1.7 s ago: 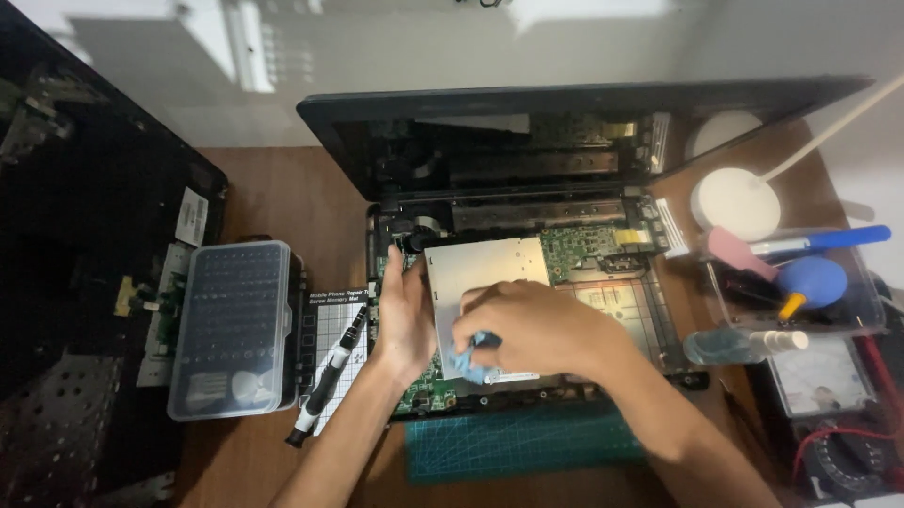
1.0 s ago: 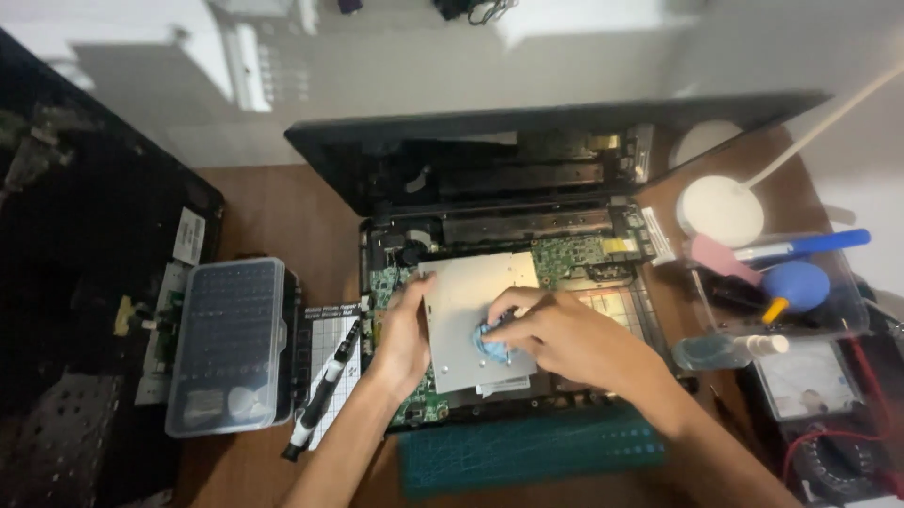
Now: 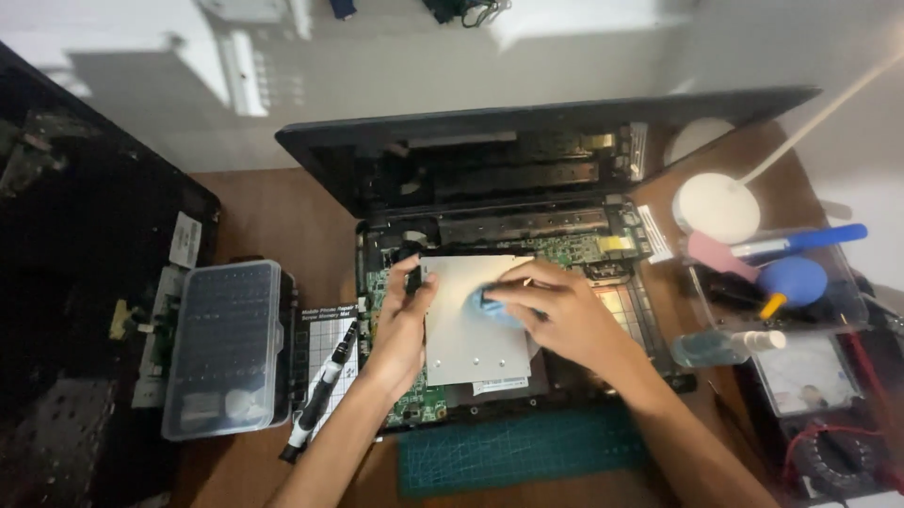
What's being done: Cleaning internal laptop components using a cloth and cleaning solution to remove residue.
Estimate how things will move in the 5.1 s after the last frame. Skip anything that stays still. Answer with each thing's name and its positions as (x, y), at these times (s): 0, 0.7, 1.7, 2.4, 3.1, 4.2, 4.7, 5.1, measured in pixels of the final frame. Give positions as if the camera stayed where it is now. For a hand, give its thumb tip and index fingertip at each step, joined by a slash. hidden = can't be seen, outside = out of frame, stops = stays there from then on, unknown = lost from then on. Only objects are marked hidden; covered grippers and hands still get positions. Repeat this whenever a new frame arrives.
small light blue cloth: (490, 302) (483, 331) (491, 319) (498, 303) (484, 269) (466, 277) (459, 313) (454, 305)
left hand: (432, 279)/(426, 262) (432, 284)/(426, 265) (441, 290)/(425, 260) (442, 293)/(427, 264) (439, 290)/(425, 265) (412, 271)/(430, 259) stops
right hand: (507, 301)/(484, 297) (493, 353)/(474, 339) (503, 319)/(484, 295) (522, 315)/(496, 303) (503, 281)/(482, 275) (471, 287)/(461, 276) (475, 322)/(467, 325) (476, 317)/(462, 314)

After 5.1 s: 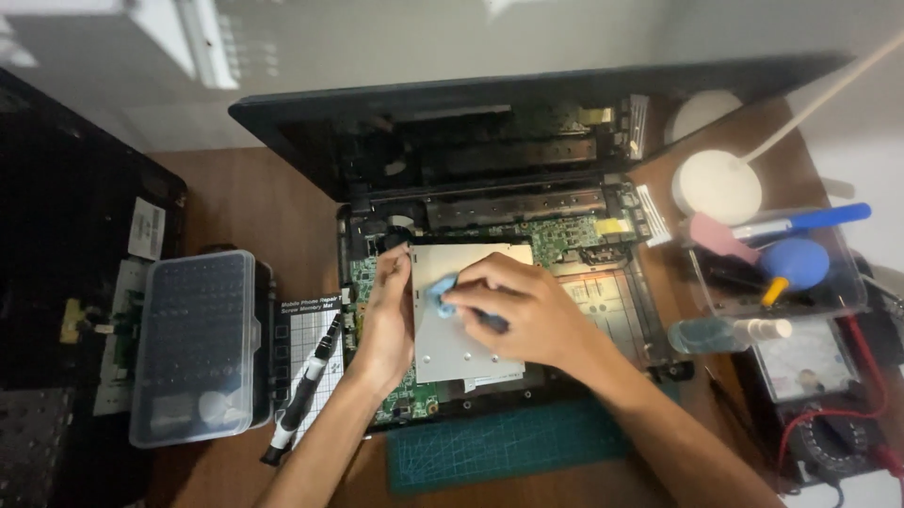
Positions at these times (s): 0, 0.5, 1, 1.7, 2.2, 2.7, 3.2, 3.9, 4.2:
small light blue cloth: (445, 295) (441, 268) (425, 280) (434, 264) (458, 257) (463, 305) (462, 278) (440, 262) (443, 280)
left hand: (396, 261)/(417, 252) (380, 251)/(424, 235) (348, 254)/(413, 238) (347, 250)/(413, 237) (354, 257)/(408, 238) (355, 257)/(411, 243) (360, 255)/(413, 240) (358, 258)/(410, 246) (354, 257)/(408, 238)
right hand: (468, 308)/(453, 304) (459, 281)/(445, 276) (430, 319)/(415, 285) (419, 300)/(440, 257) (425, 343)/(441, 251) (434, 418)/(433, 310) (441, 361)/(448, 270) (399, 355)/(415, 267) (436, 349)/(433, 272)

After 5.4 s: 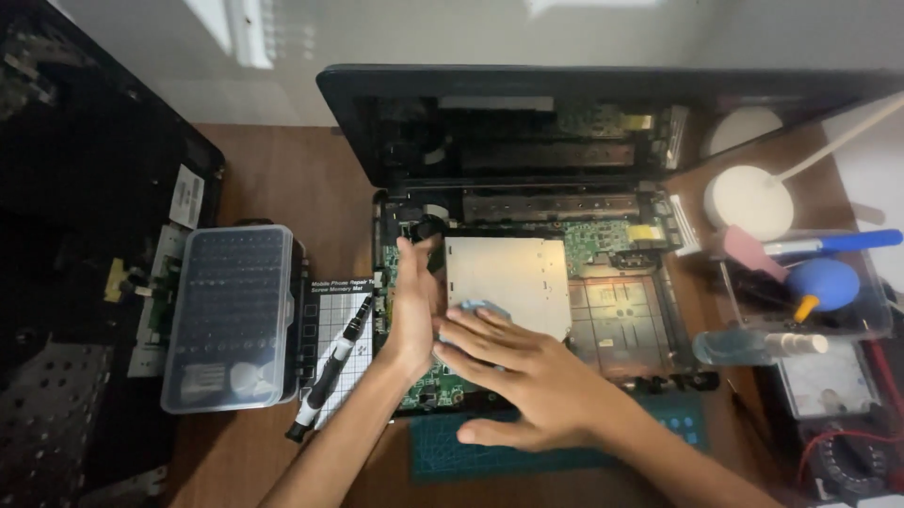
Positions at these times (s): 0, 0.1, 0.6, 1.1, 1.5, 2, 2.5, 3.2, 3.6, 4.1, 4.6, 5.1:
small light blue cloth: (480, 312) (478, 337) (538, 283) (543, 285) (547, 304) (569, 263) (559, 309) (560, 290) (562, 298) (556, 295) (556, 281) (546, 250)
left hand: (395, 242)/(447, 232) (397, 242)/(444, 231) (464, 259)/(443, 239) stops
right hand: (460, 433)/(431, 347) (485, 436)/(447, 360) (521, 350)/(540, 272) (531, 338)/(546, 261) (524, 342)/(549, 275) (585, 262)/(590, 235) (562, 318)/(555, 298) (568, 299)/(575, 301) (569, 302)/(575, 296) (594, 337)/(560, 326) (572, 314)/(561, 309) (559, 263)/(552, 261)

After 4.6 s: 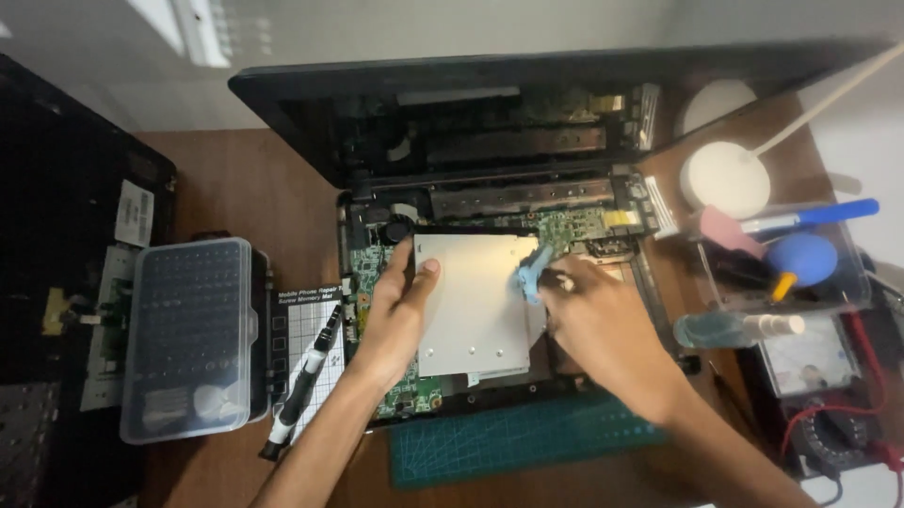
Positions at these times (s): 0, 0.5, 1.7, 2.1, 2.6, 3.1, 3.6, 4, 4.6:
small light blue cloth: (531, 274) (519, 243) (530, 271) (523, 263) (525, 250) (521, 253) (520, 254) (521, 261) (520, 254)
right hand: (548, 308)/(537, 303) (533, 255)/(525, 254) (544, 276)/(547, 277) (526, 241)/(535, 250) (530, 256)/(522, 241) (530, 259)/(531, 262) (535, 252)/(518, 246) (542, 261)/(520, 251) (534, 259)/(515, 254)

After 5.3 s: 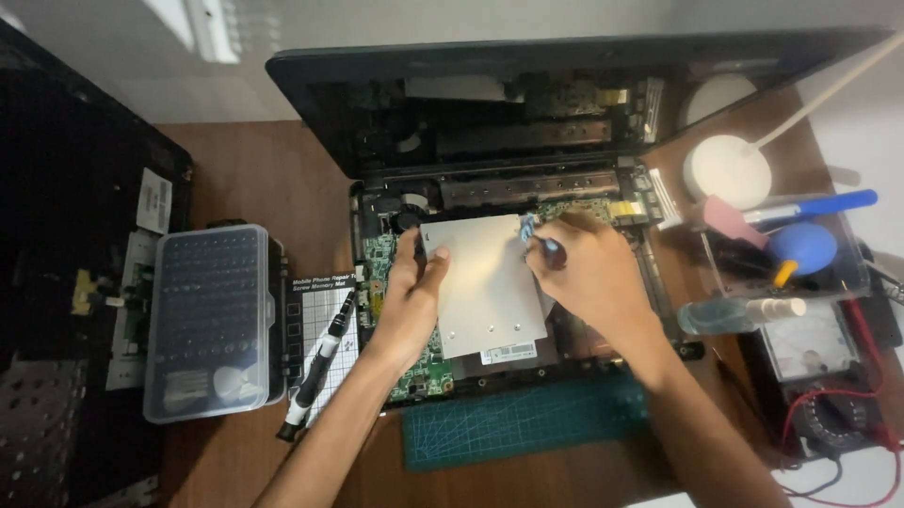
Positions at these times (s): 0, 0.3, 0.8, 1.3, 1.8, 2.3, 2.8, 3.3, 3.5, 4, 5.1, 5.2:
small light blue cloth: (533, 233) (537, 236) (529, 229) (530, 245) (533, 235) (535, 246) (531, 234) (534, 254) (533, 237) (541, 271) (540, 278) (530, 246)
left hand: (437, 255)/(424, 232) (442, 255)/(422, 234) (439, 258)/(432, 232) (441, 255)/(423, 232) (440, 257)/(431, 234) (439, 258)/(431, 233) (442, 254)/(424, 234) (438, 252)/(416, 233) (437, 254)/(418, 233) (441, 252)/(413, 228) (438, 259)/(420, 208) (440, 258)/(422, 205)
right hand: (527, 246)/(531, 239) (547, 236)/(538, 226) (536, 246)/(532, 219) (522, 255)/(534, 250) (545, 222)/(535, 210) (541, 237)/(528, 226) (550, 242)/(524, 225) (553, 264)/(531, 264) (550, 249)/(529, 247) (549, 268)/(534, 262) (566, 283)/(556, 291) (551, 246)/(540, 253)

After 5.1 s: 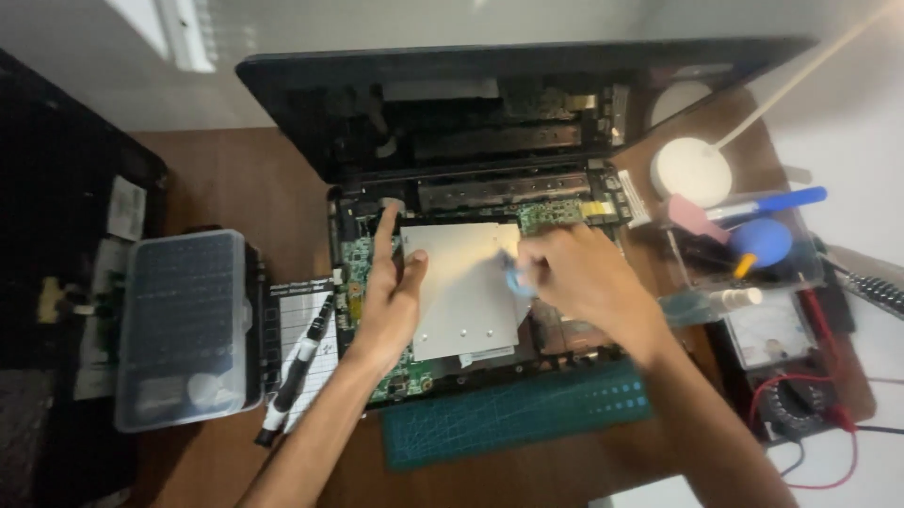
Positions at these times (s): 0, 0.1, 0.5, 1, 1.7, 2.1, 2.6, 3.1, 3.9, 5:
small light blue cloth: (516, 277) (505, 246) (503, 251) (398, 237) (492, 235) (477, 240) (451, 242) (416, 271) (441, 293) (439, 316)
left hand: (413, 259)/(395, 210) (416, 258)/(397, 207) (417, 250)/(400, 197) (415, 261)/(398, 200) (412, 256)/(399, 204) (427, 265)/(393, 200) (417, 264)/(393, 197) (374, 231)/(397, 196) (359, 228)/(403, 195) (382, 232)/(398, 192)
right hand: (540, 280)/(531, 289) (525, 245)/(515, 253) (517, 254)/(508, 249) (416, 242)/(388, 239) (479, 237)/(497, 235) (467, 239)/(463, 228) (459, 272)/(442, 251) (454, 299)/(414, 281) (456, 306)/(429, 297) (440, 335)/(433, 321)

